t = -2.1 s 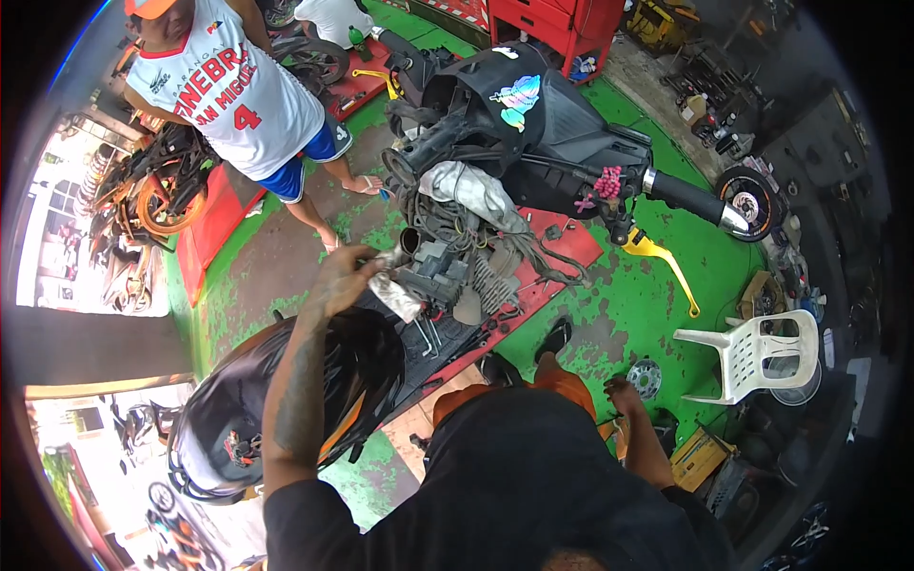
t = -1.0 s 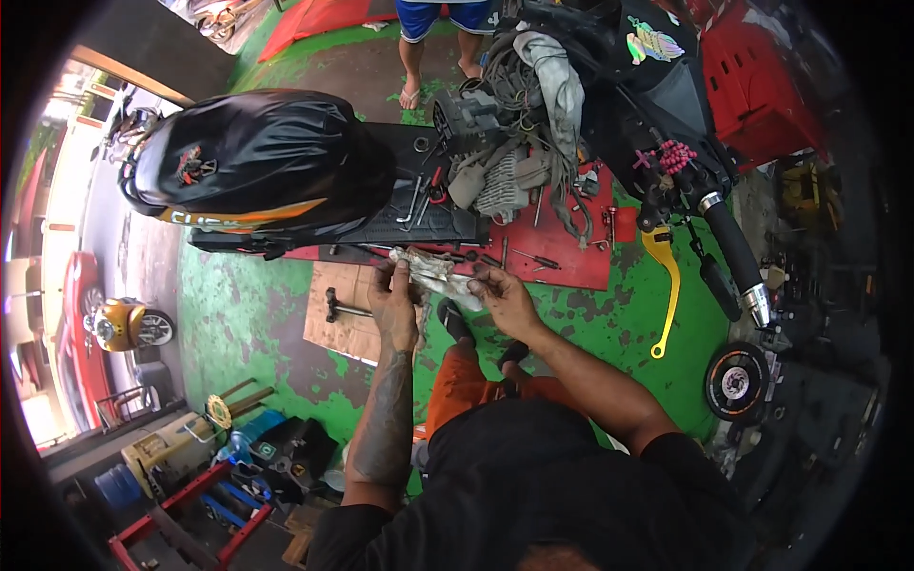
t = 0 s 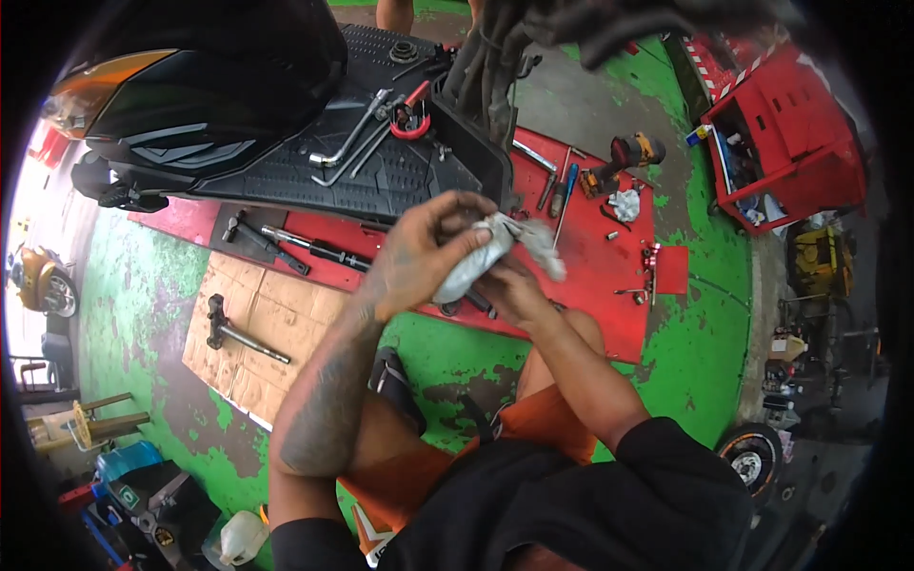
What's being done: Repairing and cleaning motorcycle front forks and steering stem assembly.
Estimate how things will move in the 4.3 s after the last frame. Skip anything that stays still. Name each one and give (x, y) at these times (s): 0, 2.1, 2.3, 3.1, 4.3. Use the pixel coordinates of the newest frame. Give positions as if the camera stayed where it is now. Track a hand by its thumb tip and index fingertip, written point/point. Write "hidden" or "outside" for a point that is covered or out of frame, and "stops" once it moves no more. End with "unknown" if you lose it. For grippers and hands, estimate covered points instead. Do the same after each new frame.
grease-stained rag: (493, 250) (643, 15) (650, 33) (610, 23) (615, 40)
left hand: (488, 231)/(493, 205) (377, 289)/(364, 257) (383, 284)/(371, 251) (375, 295)/(362, 264) (392, 288)/(374, 253)
right hand: (502, 246)/(481, 236) outside (610, 2)/outside outside (632, 37)/(618, 19)

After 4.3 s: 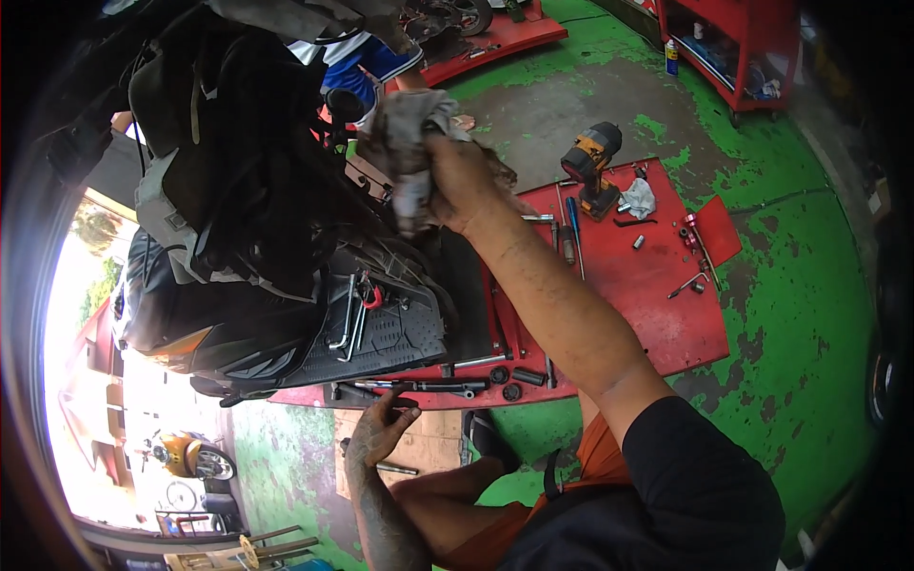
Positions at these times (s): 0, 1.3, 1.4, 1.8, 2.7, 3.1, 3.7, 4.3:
grease-stained rag: (411, 143) (405, 102) (405, 93) (391, 94) (401, 119) (371, 130) (345, 139) (384, 128)
right hand: (418, 126)/(400, 122) (335, 123)/(338, 98) (326, 116)/(330, 93) (336, 100)/(330, 97) (392, 116)/(373, 90) (363, 146)/(343, 124) (316, 103)/(300, 100) (374, 89)/(358, 88)

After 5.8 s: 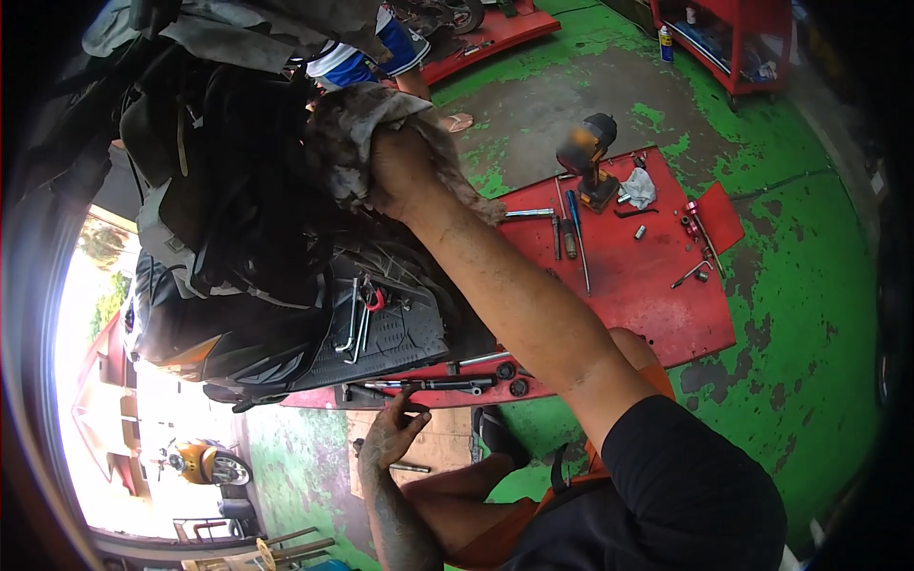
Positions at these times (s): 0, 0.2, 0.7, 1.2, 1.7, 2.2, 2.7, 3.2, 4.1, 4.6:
grease-stained rag: (364, 131) (371, 142) (323, 139) (384, 112) (418, 126) (331, 152) (457, 127) (300, 168) (294, 151) (387, 177)
right hand: (355, 110)/(343, 100) (368, 118)/(351, 109) (318, 90)/(301, 89) (327, 134)/(316, 117) (352, 120)/(345, 101) (323, 135)/(316, 121) (312, 99)/(321, 84) (307, 128)/(302, 136) (304, 129)/(296, 123) (424, 147)/(398, 130)

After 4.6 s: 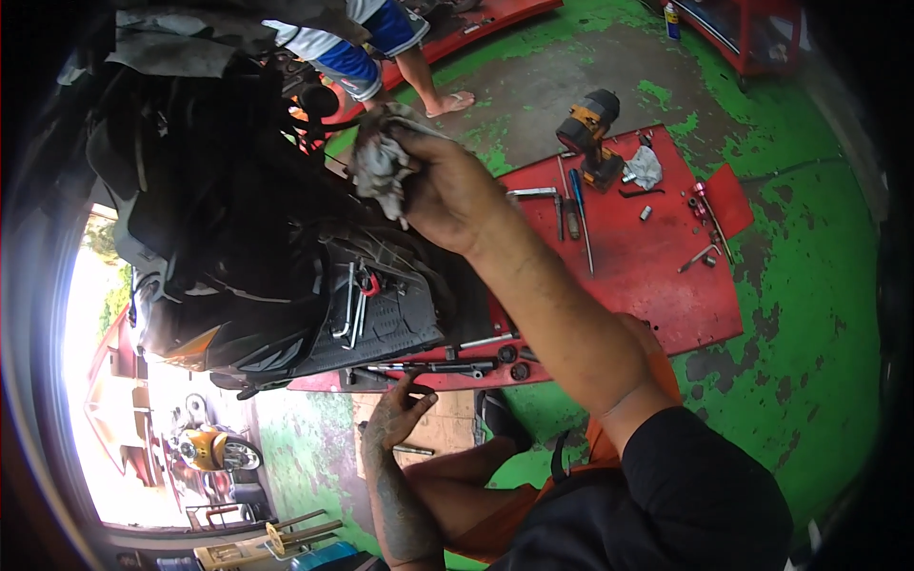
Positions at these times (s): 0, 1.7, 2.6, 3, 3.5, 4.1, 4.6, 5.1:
grease-stained rag: (383, 160) (539, 300) (357, 388) stops
small white cloth: (643, 168) (643, 168) (643, 168) (643, 168) (614, 164) (630, 179) (647, 128) (482, 346)
left hand: (435, 398)/(421, 372) (415, 392)/(397, 365) (394, 430)/(389, 415) (371, 464)/(361, 445) (407, 473)/(393, 451) (443, 487)/(435, 467) (450, 483)/(439, 465) (474, 395)/(461, 378)
right hand: (401, 131)/(374, 115) (576, 282)/(563, 264) (622, 237)/(623, 227) (645, 194)/(645, 182) (636, 155)/(633, 148) (623, 194)/(622, 184) (667, 115)/(662, 112) (496, 316)/(489, 300)

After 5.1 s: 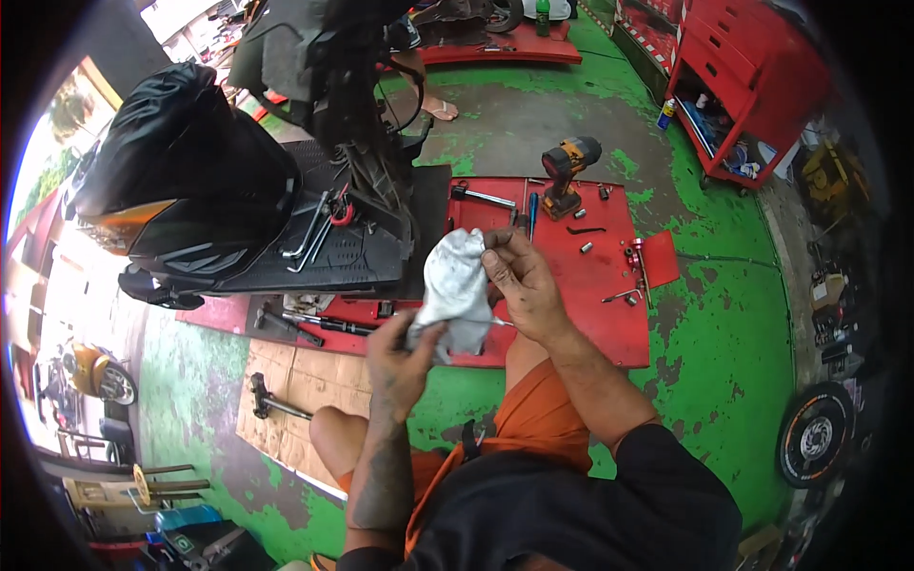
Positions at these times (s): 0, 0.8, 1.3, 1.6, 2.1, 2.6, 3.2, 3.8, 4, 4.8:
small white cloth: (456, 290) (413, 351) (435, 415) (452, 390) (484, 403) (411, 359) (403, 349) (384, 337) (410, 432) (444, 378)
left hand: (438, 332)/(426, 315) (426, 345)/(442, 311) (467, 397)/(458, 371) (485, 389)/(491, 361) (494, 395)/(521, 378) (430, 349)/(438, 326) (404, 346)/(420, 322) (385, 336)/(380, 312) (481, 419)/(424, 348) (477, 405)/(466, 381)
right hand: (487, 259)/(480, 247) (424, 384)/(409, 359) (412, 356)/(390, 317) (421, 326)/(405, 295) (408, 308)/(415, 279) (408, 354)/(400, 310) (414, 362)/(398, 324) (465, 319)/(427, 294) (411, 471)/(393, 321) (460, 447)/(442, 414)

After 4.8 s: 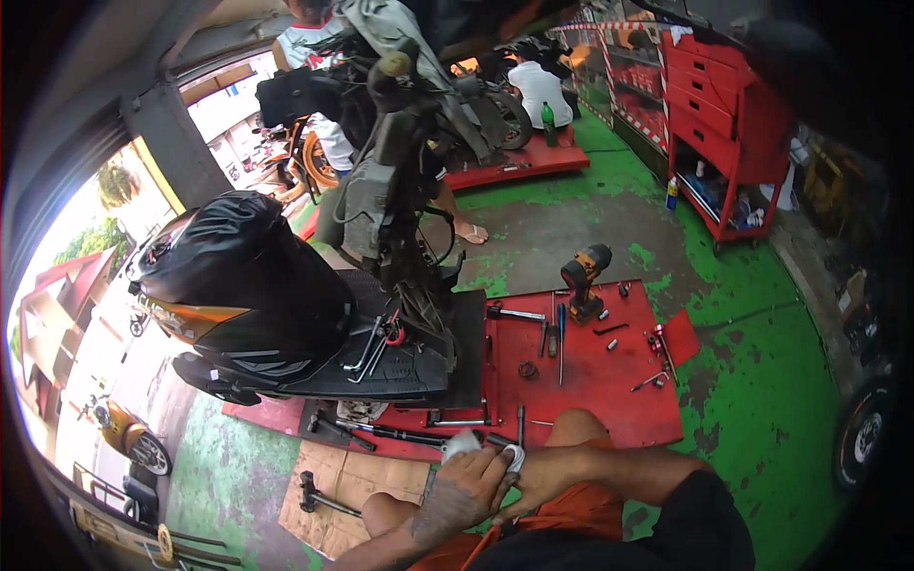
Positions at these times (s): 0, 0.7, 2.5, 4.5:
small white cloth: (483, 451) (466, 492) (389, 405) hidden
left hand: (513, 478)/(503, 459) (453, 508)/(444, 487) (395, 398)/(392, 382) outside
right hand: (499, 516)/(484, 492) (545, 413)/(524, 381) outside (588, 370)/(585, 360)

